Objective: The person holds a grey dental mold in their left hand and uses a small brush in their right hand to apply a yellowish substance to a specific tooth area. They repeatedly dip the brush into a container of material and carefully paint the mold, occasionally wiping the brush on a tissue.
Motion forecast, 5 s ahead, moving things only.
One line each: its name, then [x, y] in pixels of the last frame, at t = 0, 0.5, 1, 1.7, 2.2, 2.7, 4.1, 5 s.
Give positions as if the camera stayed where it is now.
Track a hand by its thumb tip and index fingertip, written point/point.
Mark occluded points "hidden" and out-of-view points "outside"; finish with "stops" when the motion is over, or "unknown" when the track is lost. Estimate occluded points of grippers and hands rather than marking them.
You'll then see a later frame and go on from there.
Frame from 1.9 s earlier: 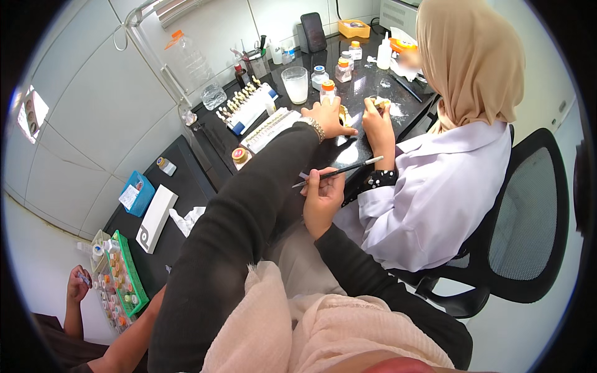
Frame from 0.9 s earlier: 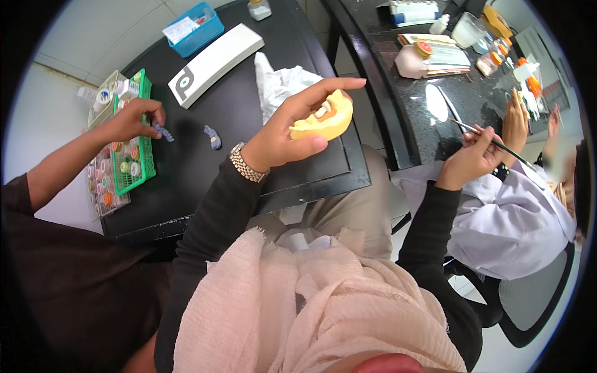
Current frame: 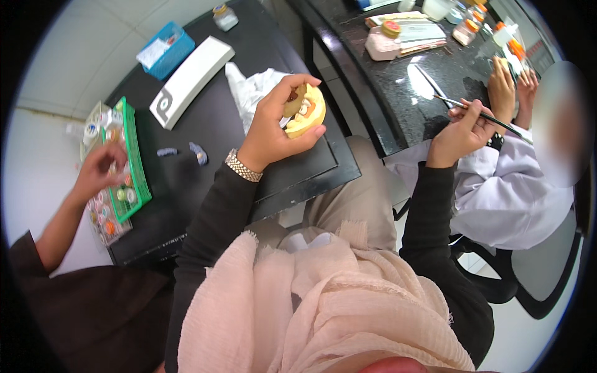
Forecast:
yellow dental cast: [305, 111] [460, 68] [455, 72] [454, 64] stops
grey dental mold with cream tooth: [200, 153] [200, 153] [200, 153] [200, 153] [201, 146] [250, 73] [309, 94] [312, 96]
small black-handled brush: [483, 115] [485, 124] [485, 119] [484, 116] [482, 107] [473, 97] [379, 89] [380, 89]
left hand: [318, 128]/[314, 86] [465, 84]/[454, 53] [457, 90]/[456, 59] [309, 85]/[298, 52] [210, 155]/[191, 132] [268, 87]/[236, 47] [332, 138]/[279, 62] [336, 144]/[280, 61]
right hand: [478, 103]/[478, 107] [475, 110]/[474, 113] [473, 106]/[474, 109] [480, 105]/[479, 107] [480, 96]/[479, 98] [461, 91]/[467, 91] [394, 82]/[390, 73] [391, 84]/[389, 74]

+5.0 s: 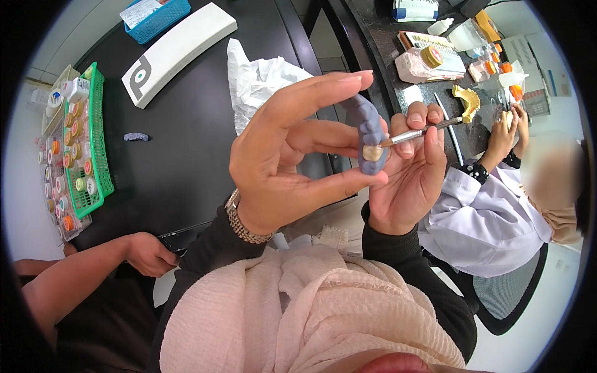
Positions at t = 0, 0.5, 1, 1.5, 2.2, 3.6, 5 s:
small black-handled brush: [423, 131] [429, 130] [431, 128] [432, 127] [425, 125] hidden [442, 148]
left hand: [369, 185]/[344, 72] [366, 179]/[343, 64] [365, 183]/[346, 70] [359, 182]/[352, 77] [366, 176]/[347, 70] [355, 169]/[352, 76] [369, 196]/[351, 67]
right hand: [438, 133]/[436, 119] [452, 130]/[449, 116] [450, 127]/[446, 112] [454, 127]/[450, 110] [443, 123]/[439, 109] unknown

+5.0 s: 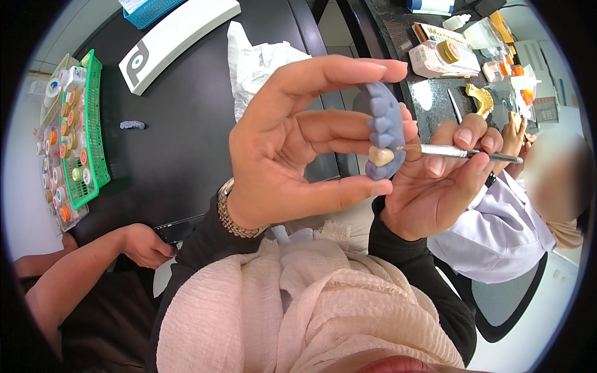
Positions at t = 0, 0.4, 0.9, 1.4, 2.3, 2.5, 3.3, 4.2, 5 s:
small black-handled brush: [461, 153] [456, 163] [455, 162] [456, 163] [456, 169] [456, 168] [457, 159] [456, 157] [459, 185]
right hand: [488, 160]/[484, 146] [492, 174]/[490, 157] [493, 175]/[490, 155] [493, 176]/[491, 155] [495, 185]/[493, 163] [493, 186]/[491, 164] [490, 170]/[488, 154] [490, 167]/[490, 152] [495, 205]/[492, 184]

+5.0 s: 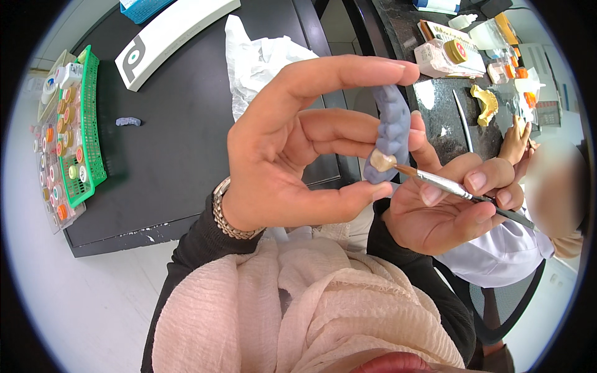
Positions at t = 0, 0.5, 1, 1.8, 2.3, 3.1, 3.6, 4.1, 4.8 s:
grey dental mold with cream tooth: [393, 132] [392, 134] [395, 138] [394, 139] [392, 138] [391, 134] [383, 122] [366, 114] [362, 118]
small black-handled brush: [465, 194] [465, 194] [467, 193] [465, 193] [464, 194] [462, 178] [484, 167] [454, 196] [444, 211]
left hand: [384, 197]/[372, 48] [379, 196]/[375, 51] [378, 194]/[376, 55] [378, 197]/[380, 56] [376, 191]/[377, 54] [376, 186]/[383, 55] [372, 173]/[373, 56] [365, 161]/[349, 53] [364, 156]/[347, 56]
right hand: [500, 216]/[499, 195] [499, 215]/[498, 192] [498, 212]/[497, 192] [496, 215]/[496, 192] [498, 217]/[497, 196] [496, 198]/[497, 176] [505, 185]/[504, 162] [477, 227]/[502, 207] [463, 253]/[494, 245]

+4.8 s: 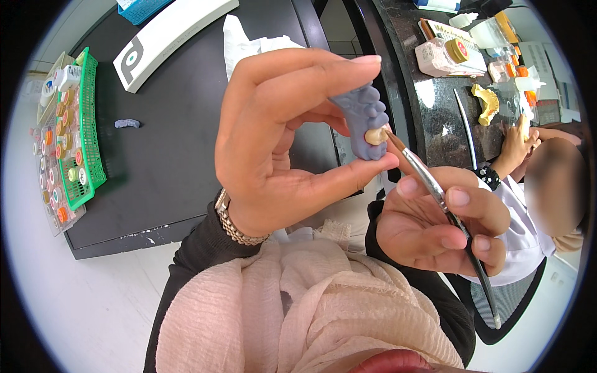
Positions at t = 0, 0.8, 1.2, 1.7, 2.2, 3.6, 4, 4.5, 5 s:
grey dental mold with cream tooth: [365, 118] [365, 117] [367, 117] [367, 117] [369, 116] hidden [379, 114] [368, 106] [372, 114]
small black-handled brush: [448, 213] [447, 212] [447, 210] [452, 208] [464, 180] [460, 157] [495, 127] [491, 150] [487, 148]
right hand: [467, 255]/[498, 247] [465, 253]/[496, 248] [465, 248]/[498, 239] [465, 242]/[499, 232] [483, 211]/[507, 189] [497, 169]/[495, 153] [518, 159]/[516, 141] [485, 146]/[493, 141] [487, 146]/[494, 140]

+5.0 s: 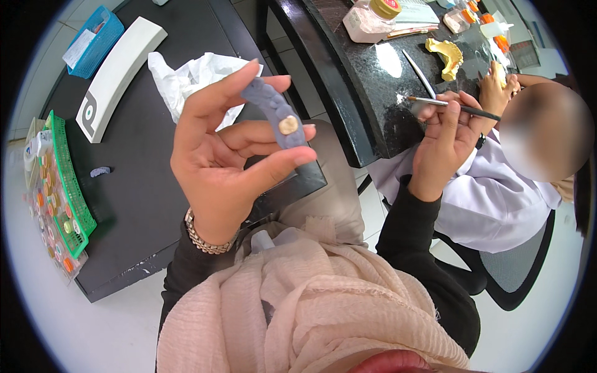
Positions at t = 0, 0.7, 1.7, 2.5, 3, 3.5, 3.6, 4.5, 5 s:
grey dental mold with cream tooth: [279, 111] [293, 140] [291, 137] [291, 138] [291, 139] [295, 141] [295, 142] [285, 132] [283, 133]
small black-handled brush: [455, 106] [393, 131] [398, 134] [400, 139] [400, 142] [409, 143] [416, 155] [398, 199] [397, 198]
left hand: [309, 153]/[251, 62] [323, 205]/[254, 67] [323, 201]/[250, 64] [322, 201]/[251, 64] [323, 204]/[249, 65] [325, 206]/[255, 68] [323, 203]/[255, 69] [313, 182]/[237, 66] [313, 183]/[237, 68]
right hand: [454, 104]/[462, 95] [413, 136]/[415, 111] [421, 141]/[426, 113] [418, 146]/[428, 122] [416, 152]/[429, 126] [428, 153]/[437, 132] [436, 168]/[446, 147] [401, 212]/[445, 194] [399, 205]/[438, 191]

